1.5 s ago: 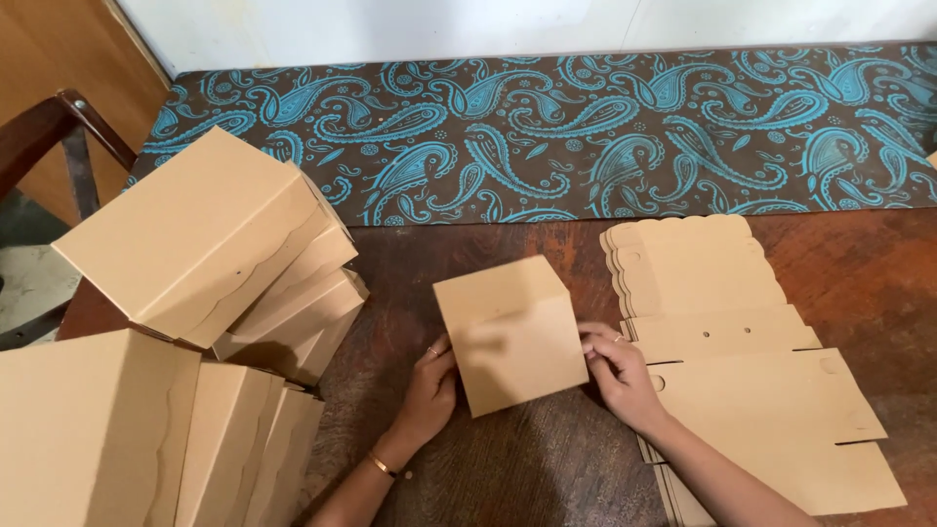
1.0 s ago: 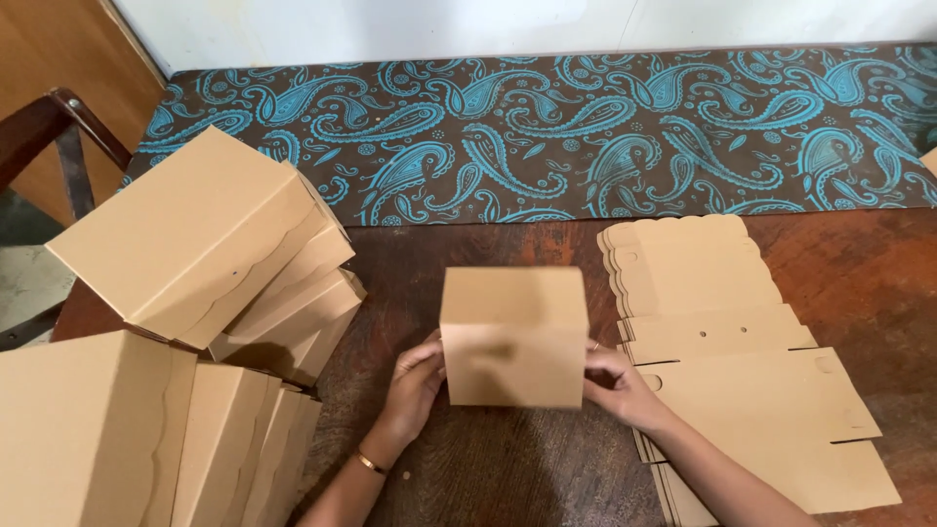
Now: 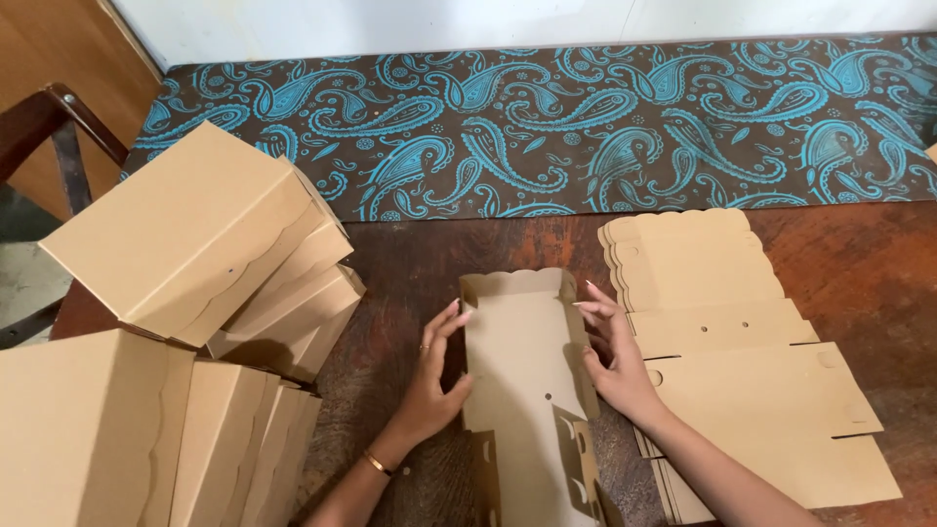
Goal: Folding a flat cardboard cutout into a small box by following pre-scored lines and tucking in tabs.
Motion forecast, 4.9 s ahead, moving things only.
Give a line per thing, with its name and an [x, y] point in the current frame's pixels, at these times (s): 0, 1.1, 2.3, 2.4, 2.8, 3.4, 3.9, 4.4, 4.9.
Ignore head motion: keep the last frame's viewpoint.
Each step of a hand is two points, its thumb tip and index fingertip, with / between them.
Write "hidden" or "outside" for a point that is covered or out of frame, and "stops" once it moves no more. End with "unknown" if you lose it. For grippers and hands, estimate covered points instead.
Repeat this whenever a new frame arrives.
brown cardboard box cutout: [527, 395] [516, 395] [521, 330] [518, 328] [527, 338] stops
left hand: [471, 370]/[470, 316] [538, 261]/[521, 273] [487, 236]/[488, 213] [499, 238]/[494, 217] [507, 215]/[487, 187] [517, 228]/[521, 205] [498, 232]/[512, 222] [510, 231]/[516, 219] [512, 232]/[511, 214]
right hand: [585, 344]/[576, 307] [565, 342]/[555, 318] [559, 231]/[537, 227] [556, 236]/[537, 228] [571, 222]/[572, 211] [557, 225]/[560, 220] [543, 234]/[546, 229] [545, 236]/[545, 232] [539, 236]/[536, 240]

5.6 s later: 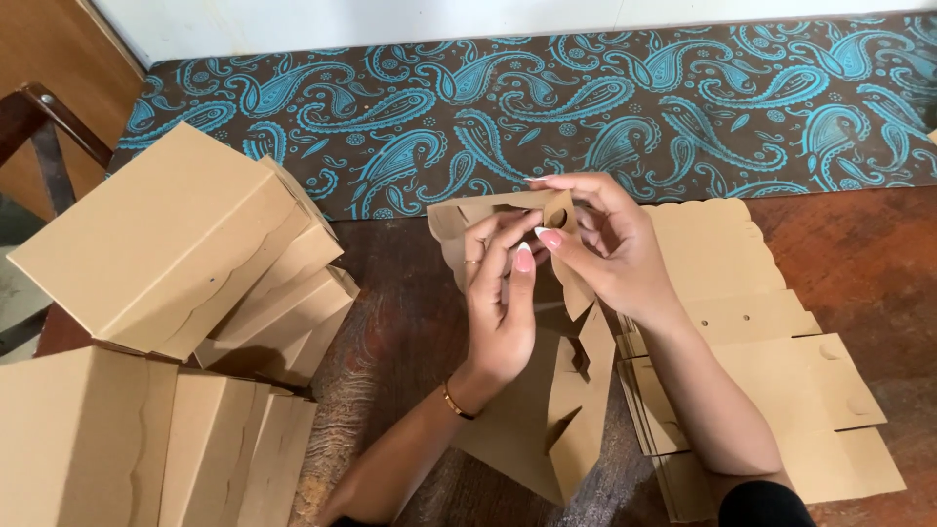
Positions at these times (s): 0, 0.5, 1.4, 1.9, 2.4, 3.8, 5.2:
brown cardboard box cutout: [545, 344] [543, 342] [537, 341] [533, 341] [531, 340] [558, 266] [549, 318]
left hand: [515, 249]/[532, 212] [518, 251]/[533, 202] [530, 253]/[530, 244] [521, 248]/[520, 245] [533, 254]/[538, 260] [528, 248]/[475, 177] [527, 266]/[497, 300]
right hand: [546, 235]/[553, 180] [554, 225]/[569, 179] [542, 260]/[531, 206] [529, 270]/[524, 203] [537, 255]/[520, 203] [620, 188]/[650, 172] [551, 259]/[541, 279]

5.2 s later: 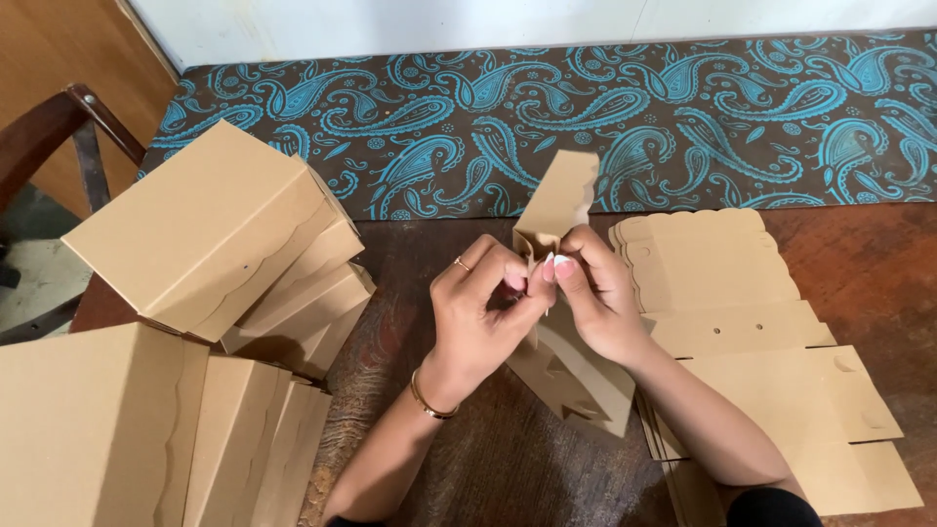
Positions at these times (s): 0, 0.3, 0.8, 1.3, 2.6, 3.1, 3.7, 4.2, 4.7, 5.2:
brown cardboard box cutout: [565, 315] [570, 299] [566, 308] [586, 274] [555, 234] [543, 215] [554, 228] [519, 201] [511, 212] [510, 220]
left hand: [546, 262]/[516, 294] [564, 273]/[529, 299] [579, 276]/[531, 277] [558, 262]/[528, 257] [456, 202]/[466, 199] [491, 213]/[478, 159] [485, 216]/[482, 236] [516, 224]/[519, 226] [501, 219]/[517, 215] [520, 259]/[515, 232]
right hand: [568, 259]/[557, 278] [589, 266]/[558, 276] [589, 258]/[575, 279] [568, 257]/[570, 257] [650, 257]/[627, 181] [596, 280]/[589, 192] [577, 274]/[593, 251] [578, 214]/[587, 235] [547, 239]/[557, 241] [546, 241]/[556, 244]

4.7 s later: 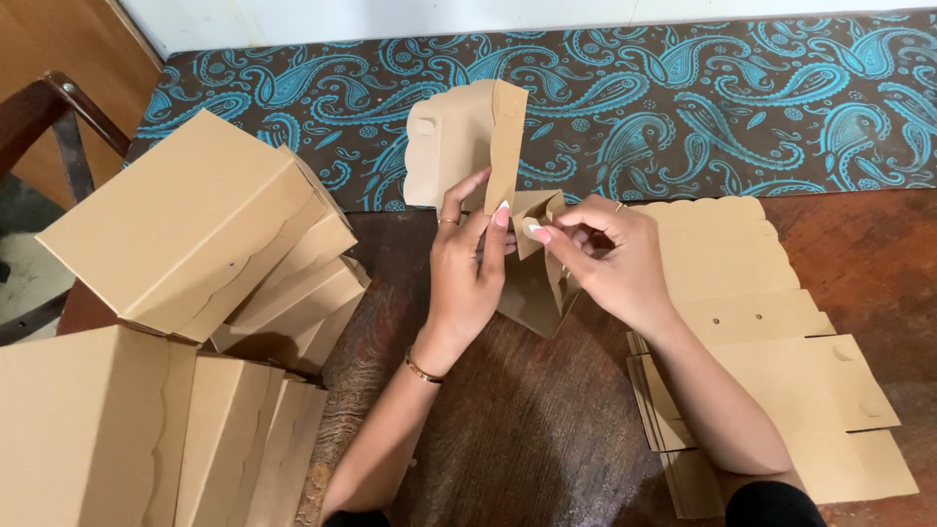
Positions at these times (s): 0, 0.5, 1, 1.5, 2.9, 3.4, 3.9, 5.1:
brown cardboard box cutout: [505, 202] [504, 210] [500, 207] [491, 208] [486, 188] [473, 173] [482, 170] [497, 184]
left hand: [495, 210]/[511, 205] [515, 251]/[509, 222] [520, 257]/[518, 210] [517, 261]/[520, 202] [525, 253]/[535, 179] [512, 235]/[514, 169] [526, 243]/[531, 177] [523, 248]/[531, 191]
right hand: [542, 230]/[552, 231] [541, 232]/[552, 235] [541, 239]/[553, 252] [536, 249]/[555, 261] [535, 261]/[540, 172] [526, 238]/[557, 224] [546, 230]/[555, 240] [535, 236]/[575, 179]

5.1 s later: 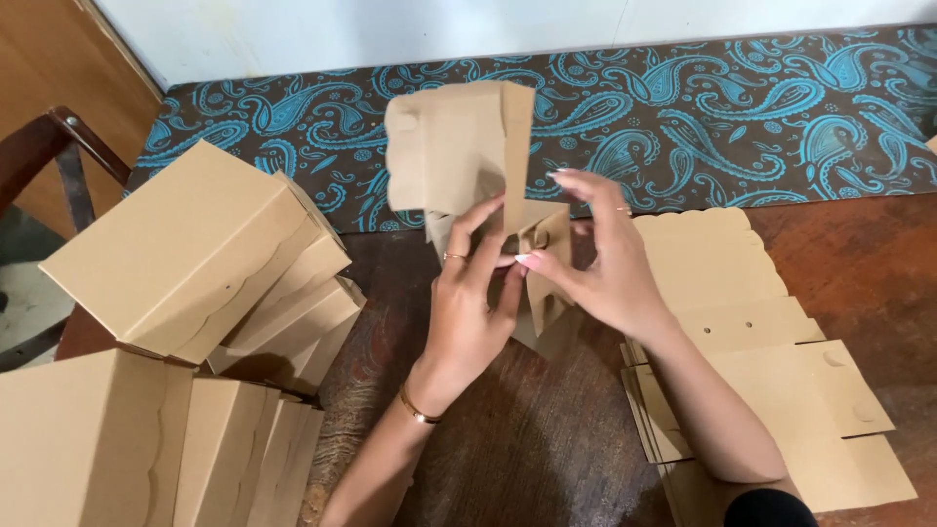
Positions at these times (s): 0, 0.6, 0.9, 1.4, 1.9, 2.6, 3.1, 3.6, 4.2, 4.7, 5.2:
brown cardboard box cutout: [486, 205] [597, 172] [605, 221] [546, 239] [581, 228] [579, 228] [554, 216] [549, 209] [602, 253] [570, 261] [551, 270]
left hand: [513, 265]/[518, 211] [476, 239]/[460, 200] [496, 240]/[466, 176] [510, 244]/[467, 185] [563, 323]/[553, 205] [540, 323]/[539, 278] [494, 242]/[486, 256] [503, 246]/[486, 268] [533, 254]/[521, 273] [513, 237]/[504, 251] [501, 246]/[485, 260]
right hand: [525, 254]/[561, 198] [634, 180]/[646, 159] [643, 135]/[639, 125] [671, 150]/[665, 160] [597, 202]/[594, 226] [612, 194]/[599, 224] [552, 227]/[556, 244] [535, 239]/[531, 260] [566, 247]/[548, 266] [530, 234]/[522, 255] [502, 254]/[499, 260]

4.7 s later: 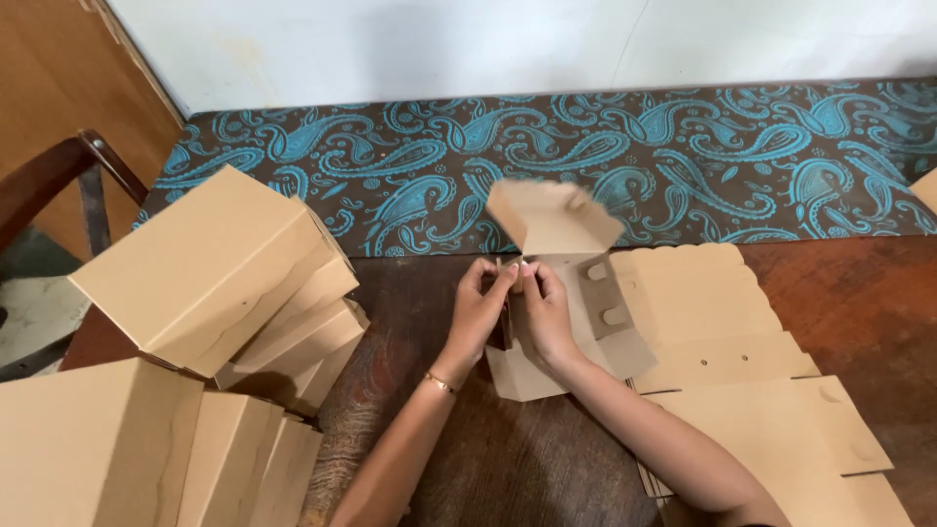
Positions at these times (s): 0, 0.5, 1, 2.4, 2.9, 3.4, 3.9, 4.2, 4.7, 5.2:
brown cardboard box cutout: [567, 290] [549, 299] [542, 299] [501, 291] [492, 269] [455, 250] [464, 244] [470, 237] [469, 238] [465, 250]
left hand: [512, 265]/[503, 278] [500, 273]/[485, 287] [488, 276]/[479, 291] [583, 351]/[562, 356] [553, 304]/[535, 330] [531, 279]/[525, 301] [522, 280]/[522, 295] [533, 293]/[527, 286] [528, 287]/[521, 282] [522, 286]/[520, 281]
right hand: [529, 263]/[521, 283] [501, 281]/[498, 288] [494, 284]/[491, 282] [562, 277]/[570, 284] [557, 283]/[562, 285] [544, 285]/[550, 285] [543, 292]/[555, 287] [547, 291]/[559, 286] [545, 287]/[551, 290] [547, 310]/[529, 285]

